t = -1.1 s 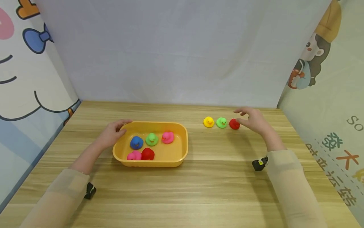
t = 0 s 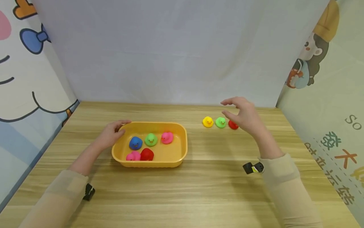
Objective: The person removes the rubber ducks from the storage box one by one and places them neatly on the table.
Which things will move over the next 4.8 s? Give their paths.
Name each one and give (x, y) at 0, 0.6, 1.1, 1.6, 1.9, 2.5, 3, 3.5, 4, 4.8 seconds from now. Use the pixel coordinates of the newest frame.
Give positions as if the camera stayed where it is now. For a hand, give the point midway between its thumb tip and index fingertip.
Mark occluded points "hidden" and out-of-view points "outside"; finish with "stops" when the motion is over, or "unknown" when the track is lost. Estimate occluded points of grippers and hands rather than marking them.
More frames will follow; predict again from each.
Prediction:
right hand: (218, 109) (203, 112) (188, 119) (172, 132) (164, 137) (154, 143) (149, 147) (146, 152) stops

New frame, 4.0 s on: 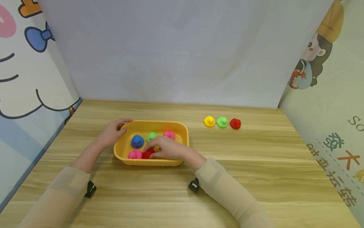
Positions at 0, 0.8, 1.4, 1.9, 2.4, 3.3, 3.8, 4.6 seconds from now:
red rubber duck: (148, 153) (149, 153) (154, 152) (161, 148) (170, 144) (190, 131) (208, 122) (233, 114)
right hand: (147, 152) (147, 152) (152, 149) (160, 146) (168, 141) (188, 130) (206, 122) (231, 114)

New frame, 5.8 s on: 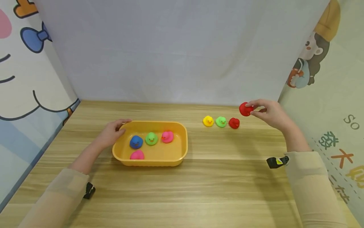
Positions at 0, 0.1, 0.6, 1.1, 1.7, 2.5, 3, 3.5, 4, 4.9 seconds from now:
red rubber duck: (246, 109) (247, 110) (246, 112) (246, 115) (247, 121) stops
right hand: (243, 111) (243, 111) (242, 113) (242, 116) (243, 122) (243, 121) (243, 121) (244, 119) (243, 115) (236, 103)

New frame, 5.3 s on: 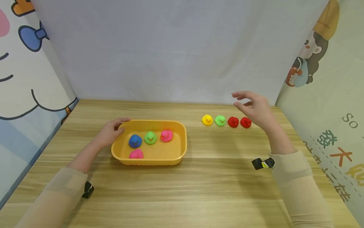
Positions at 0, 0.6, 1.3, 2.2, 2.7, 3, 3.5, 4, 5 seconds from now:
right hand: (228, 100) (215, 103) (196, 112) (164, 135) (150, 144) (142, 146) (136, 148) (135, 152) (141, 152)

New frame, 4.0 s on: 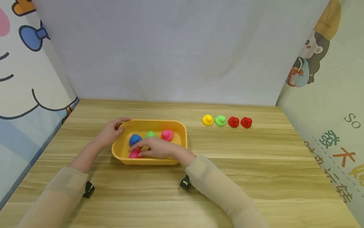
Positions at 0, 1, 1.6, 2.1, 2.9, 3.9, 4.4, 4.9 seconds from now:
pink rubber duck: (135, 155) (143, 153) (146, 153) (152, 152) (162, 147) (189, 135) (200, 131) (206, 131)
right hand: (135, 152) (141, 152) (144, 153) (150, 151) (160, 146) (187, 134) (198, 132) (204, 129)

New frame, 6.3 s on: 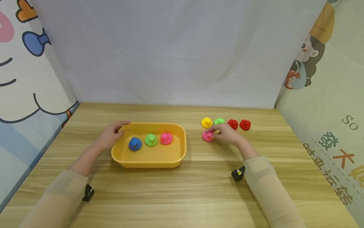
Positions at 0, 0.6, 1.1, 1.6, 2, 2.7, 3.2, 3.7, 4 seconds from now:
right hand: (205, 134) (206, 132) (204, 128) (197, 127) (188, 126) (173, 129) (166, 132) (164, 132) (163, 133)

